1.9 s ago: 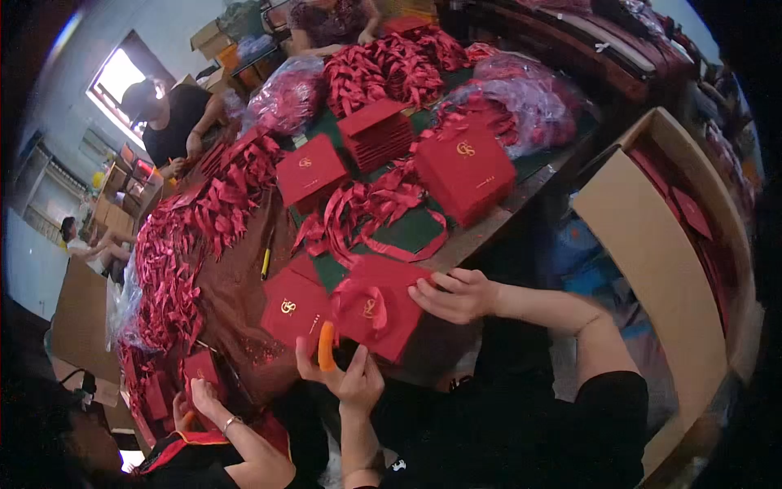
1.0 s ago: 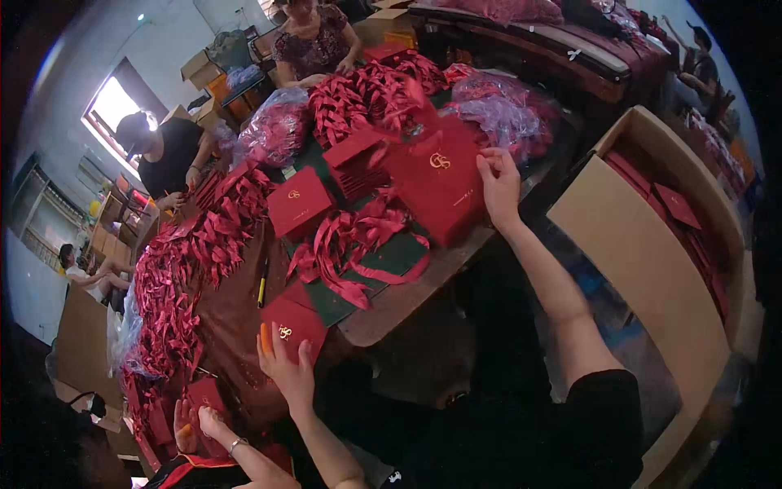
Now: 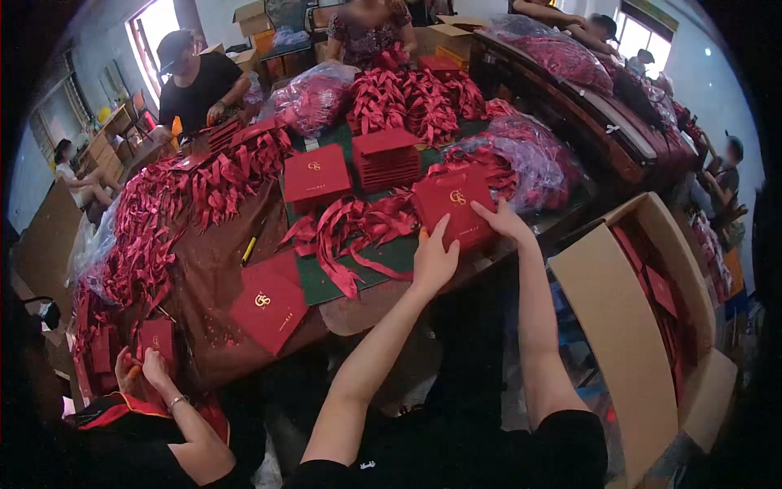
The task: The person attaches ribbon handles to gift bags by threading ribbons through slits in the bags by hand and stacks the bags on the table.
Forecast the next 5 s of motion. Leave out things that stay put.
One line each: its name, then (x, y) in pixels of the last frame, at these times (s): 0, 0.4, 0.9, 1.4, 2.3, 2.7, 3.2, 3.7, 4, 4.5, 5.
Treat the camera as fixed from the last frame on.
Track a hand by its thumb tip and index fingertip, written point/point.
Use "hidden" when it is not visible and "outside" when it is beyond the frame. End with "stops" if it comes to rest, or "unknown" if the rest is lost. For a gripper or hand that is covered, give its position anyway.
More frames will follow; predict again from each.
stack of red gift bags with ribbon handles: (456, 211) (442, 200) (384, 242) (394, 229) (405, 234) (398, 267) (464, 202) stops
red satin ribbon: hidden hidden hidden hidden hidden hidden hidden hidden hidden (408, 265) (384, 260)
left hand: (456, 240)/(445, 213) (445, 247)/(431, 216) (377, 272)/(342, 237) (382, 270)/(366, 240) (395, 260)/(380, 232) (383, 281)/(364, 258) (274, 265)/(256, 257) (244, 265)/(232, 258) (249, 265)/(238, 258) (259, 273)/(247, 267) (228, 302)/(217, 304)
right hand: (475, 204)/(496, 197) (467, 207)/(492, 174) (403, 247)/(408, 187) (397, 260)/(414, 200) (421, 259)/(428, 214) (416, 283)/(414, 253) (476, 200)/(470, 203) (492, 200)/(490, 206) (490, 208)/(492, 214) (489, 205)/(498, 215) (389, 246)/(394, 240)

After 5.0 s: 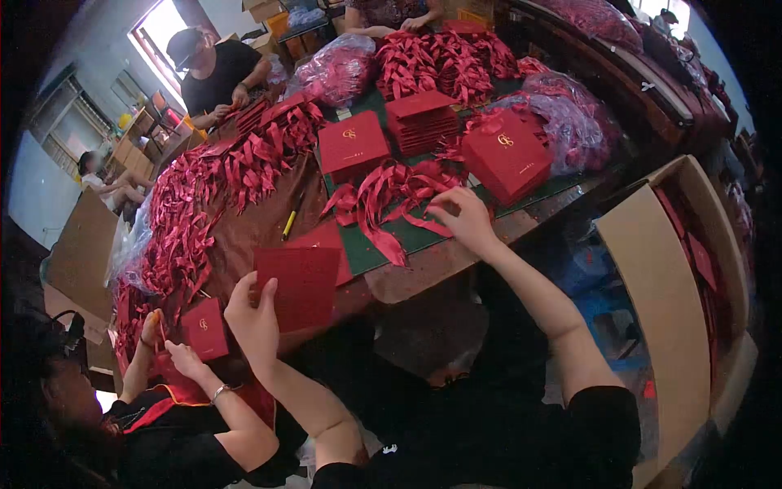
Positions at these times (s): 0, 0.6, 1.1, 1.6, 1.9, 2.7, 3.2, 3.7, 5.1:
red gift bag with gold logo: (297, 287) (387, 275) (404, 292) (406, 280) (405, 280) (406, 272) (403, 270) (405, 264) (399, 271)
red satin ribbon: (428, 225) (427, 230) (491, 223) (464, 241) (462, 241) (462, 231) (464, 225) (465, 226) (389, 249)
left hand: (269, 278)/(258, 280) (353, 276)/(341, 264) (373, 290)/(368, 279) (375, 279)/(365, 266) (380, 275)/(367, 260) (379, 272)/(365, 256) (376, 268)/(363, 254) (363, 267)/(362, 254) (375, 285)/(362, 259)
right hand: (432, 210)/(438, 203) (441, 225)/(440, 220) (418, 208)/(423, 208) (388, 266)/(387, 261) (386, 270)/(388, 264) (379, 265)/(384, 261) (381, 261)/(380, 258) (375, 254)/(380, 244) (404, 259)/(398, 250)

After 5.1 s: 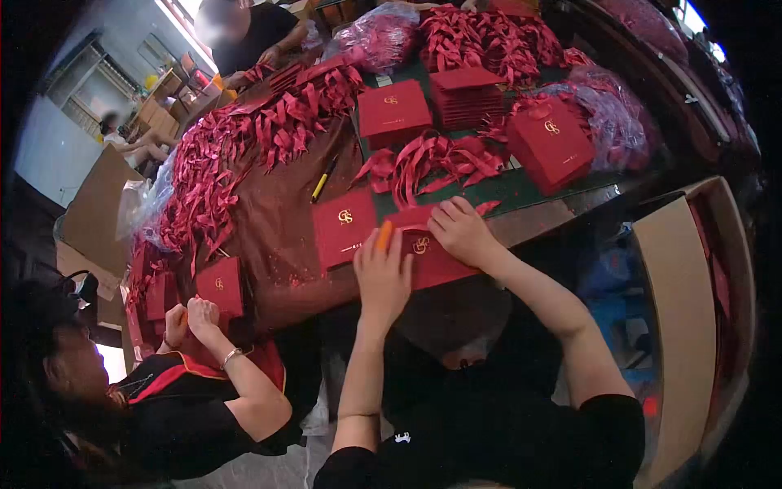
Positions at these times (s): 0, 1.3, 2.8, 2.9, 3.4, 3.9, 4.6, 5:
red gift bag with gold logo: (433, 246) (431, 242) (434, 242) (434, 242) (434, 239) (442, 226) (432, 235) (432, 233)
red satin ribbon: (422, 222) (424, 231) (421, 231) (421, 231) (421, 238) (430, 229) (419, 262) (424, 253)
left hand: (406, 258)/(396, 229) (395, 274)/(394, 263) (402, 278)/(400, 266) (401, 278)/(399, 267) (406, 279)/(403, 265) (427, 274)/(426, 266) (389, 302)/(386, 298) (390, 290)/(389, 284)
right hand: (439, 234)/(434, 223) (420, 260)/(419, 255) (414, 266)/(422, 264) (414, 268)/(424, 267) (411, 267)/(420, 264) (436, 269)/(439, 261) (465, 201)/(456, 231) (462, 204)/(454, 233)

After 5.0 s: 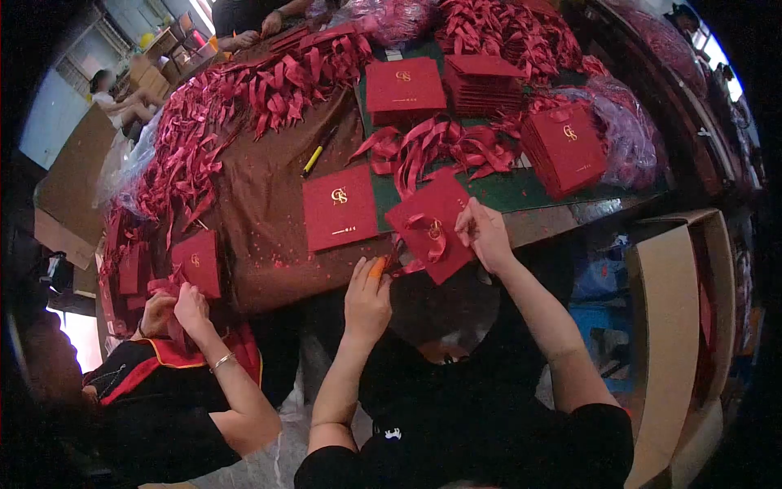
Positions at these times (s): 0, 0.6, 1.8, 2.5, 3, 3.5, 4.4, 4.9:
red gift bag with gold logo: (437, 226) (441, 238) (467, 244) (446, 251) (451, 248) (451, 246) (456, 245) (457, 250)
red satin ribbon: (424, 246) (398, 276) (400, 262) hidden hidden hidden hidden hidden
red satin ribbon: hidden hidden (454, 128) (526, 321) (488, 274) (489, 276) (491, 274) (481, 258)
left hand: (384, 282)/(383, 276) (353, 297)/(353, 288) (373, 275)/(376, 271) (396, 239)/(394, 227) (406, 235)/(404, 222) (407, 238)/(408, 225) (402, 238)/(410, 223) (409, 237)/(409, 227)
right hand: (473, 199)/(461, 228) (472, 276)/(448, 241) (481, 88)/(478, 89) (468, 226)/(463, 215) (440, 240)/(430, 223) (437, 235)/(430, 224) (429, 229)/(429, 226) (433, 223)/(443, 216)

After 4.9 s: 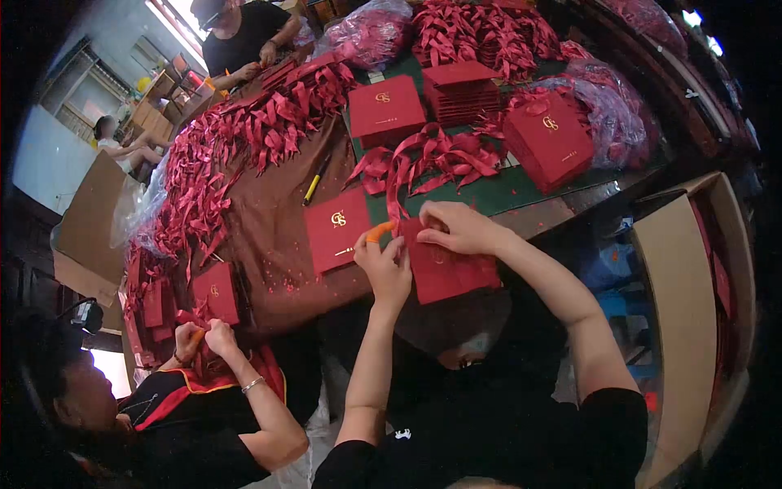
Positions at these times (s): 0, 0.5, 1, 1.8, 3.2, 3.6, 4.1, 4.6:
red satin ribbon: (474, 262) (452, 254) (446, 254) (421, 255) (430, 246) (433, 250) (432, 249) (428, 246)
left hand: (404, 249)/(402, 240) (400, 251)/(401, 245) (401, 251)/(403, 244) (339, 257)/(337, 253) (410, 285)/(408, 270) (416, 290)/(409, 280) (419, 297)/(416, 283) (419, 297)/(417, 285)
right hand: (420, 234)/(431, 226) (437, 208)/(441, 218) (435, 208)/(442, 220) (423, 239)/(440, 231) (437, 268)/(435, 264) (440, 276)/(439, 272) (437, 285)/(439, 281) (430, 286)/(436, 279)

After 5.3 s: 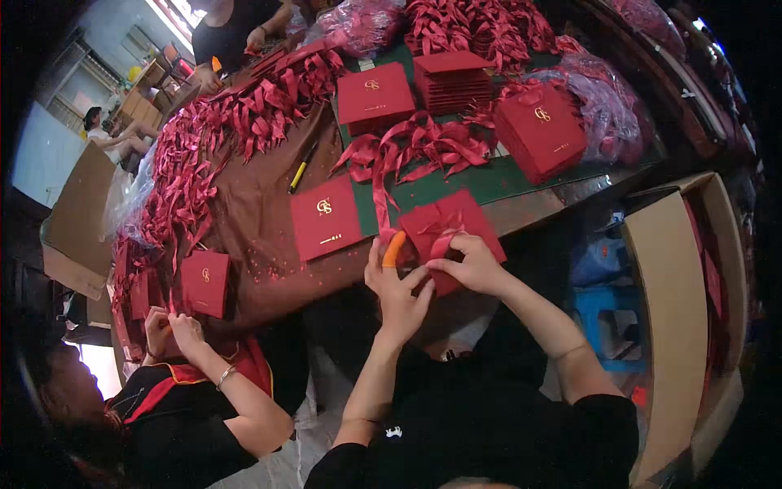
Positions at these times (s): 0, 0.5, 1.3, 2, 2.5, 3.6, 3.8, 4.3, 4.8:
red gift bag with gold logo: (451, 241) (441, 238) (474, 231) (544, 118) (542, 120) (550, 117) stops
red gift bag with gold logo: (325, 218) (325, 218) (325, 218) (325, 218) (325, 218) (363, 240) (388, 236) (397, 245) (397, 253)
red satin ribbon: (439, 236) (437, 238) (395, 258) (535, 89) stops
red satin ribbon: hidden hidden hidden hidden hidden (382, 124) (398, 76) (549, 231) (447, 260)
left hand: (430, 282)/(429, 269) (421, 280)/(419, 274) (342, 288)/(338, 283) (356, 282)/(348, 267) (346, 261)/(333, 238) (369, 280)/(361, 254) (410, 261)/(389, 237) (394, 246)/(354, 220) (380, 245)/(348, 222)
right hand: (432, 268)/(434, 257) (457, 284)/(443, 255) (492, 244)/(479, 225) (557, 102)/(565, 90) (561, 104)/(570, 94) (409, 105)/(404, 99) (462, 42)/(455, 36) (624, 198)/(593, 171) (387, 218)/(390, 211)

